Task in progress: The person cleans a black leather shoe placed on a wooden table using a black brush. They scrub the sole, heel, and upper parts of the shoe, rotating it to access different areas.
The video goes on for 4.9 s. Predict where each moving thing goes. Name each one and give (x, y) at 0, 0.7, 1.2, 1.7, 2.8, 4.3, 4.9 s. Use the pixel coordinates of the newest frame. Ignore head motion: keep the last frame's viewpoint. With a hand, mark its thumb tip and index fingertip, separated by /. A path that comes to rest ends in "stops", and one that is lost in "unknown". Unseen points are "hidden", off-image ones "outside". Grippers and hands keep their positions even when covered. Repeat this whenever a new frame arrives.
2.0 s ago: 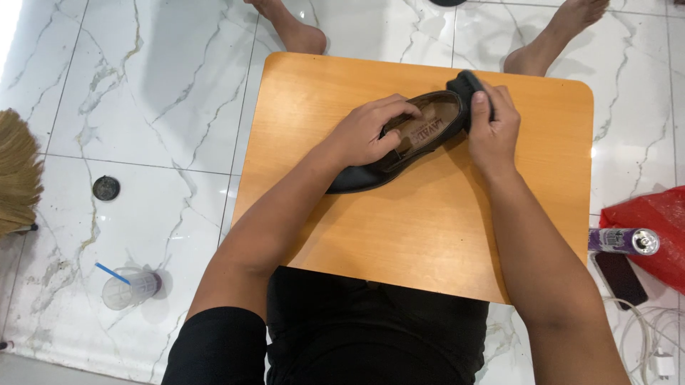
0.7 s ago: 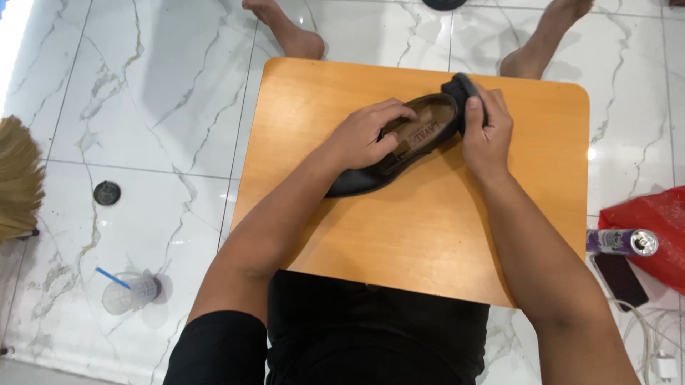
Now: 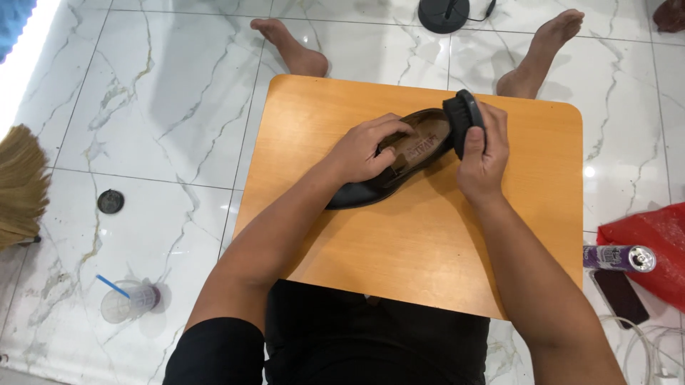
black leather shoe: (395, 163) (392, 164) (384, 160) (382, 154) (385, 162) (375, 169) (378, 168)
black shoe brush: (463, 122) (461, 116) (456, 127) (424, 151) (424, 149) (448, 126) (450, 126)
left hand: (389, 148)/(411, 134) (385, 149)/(407, 134) (376, 147)/(407, 122) (364, 139)/(401, 108) (376, 143)/(408, 119) (381, 135)/(396, 131) (382, 135)/(397, 132)
right hand: (473, 121)/(470, 93) (468, 115)/(467, 97) (449, 136)/(470, 108) (409, 168)/(426, 139) (414, 164)/(424, 137) (451, 130)/(458, 112) (455, 128)/(461, 112)

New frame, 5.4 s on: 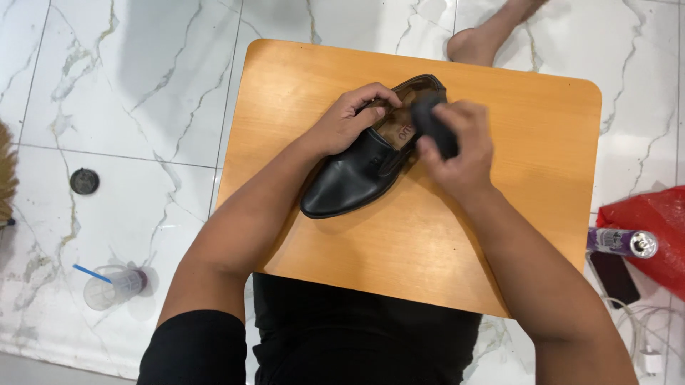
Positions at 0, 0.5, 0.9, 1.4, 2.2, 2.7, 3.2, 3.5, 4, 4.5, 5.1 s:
black shoe brush: (432, 124) (458, 99) stops
right hand: (420, 140)/(436, 107) (454, 104)/(462, 79) stops

